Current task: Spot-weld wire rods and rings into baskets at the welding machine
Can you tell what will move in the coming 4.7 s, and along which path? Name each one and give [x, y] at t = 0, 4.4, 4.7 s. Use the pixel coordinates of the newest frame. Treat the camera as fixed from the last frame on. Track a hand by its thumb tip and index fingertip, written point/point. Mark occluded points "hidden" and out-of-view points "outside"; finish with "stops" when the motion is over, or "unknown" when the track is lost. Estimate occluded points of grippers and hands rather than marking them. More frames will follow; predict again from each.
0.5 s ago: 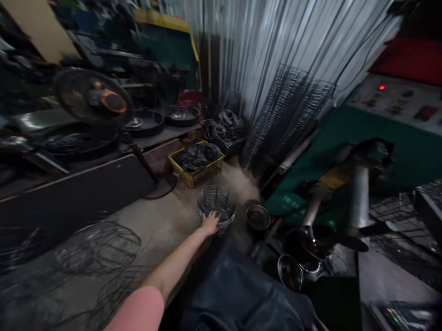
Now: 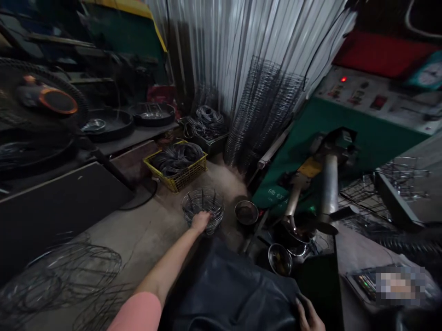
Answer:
wire basket frame: [203, 210] hidden [283, 313]
right hand: [297, 303]/[295, 296] outside unknown

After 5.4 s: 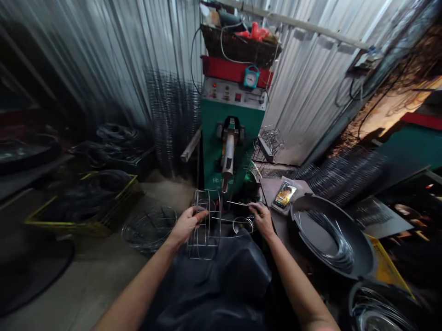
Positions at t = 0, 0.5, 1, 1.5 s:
wire basket frame: [206, 224] [210, 214] [212, 210] [212, 210]
thin curved wire rod: [240, 204] [235, 200] [235, 196] [236, 193]
left hand: [209, 211]/[206, 213] [214, 201]/[211, 203] [215, 198]/[212, 199] [216, 195]/[211, 197]
right hand: [250, 206]/[246, 206] [244, 200]/[240, 200] [243, 196]/[240, 196] [242, 193]/[239, 194]

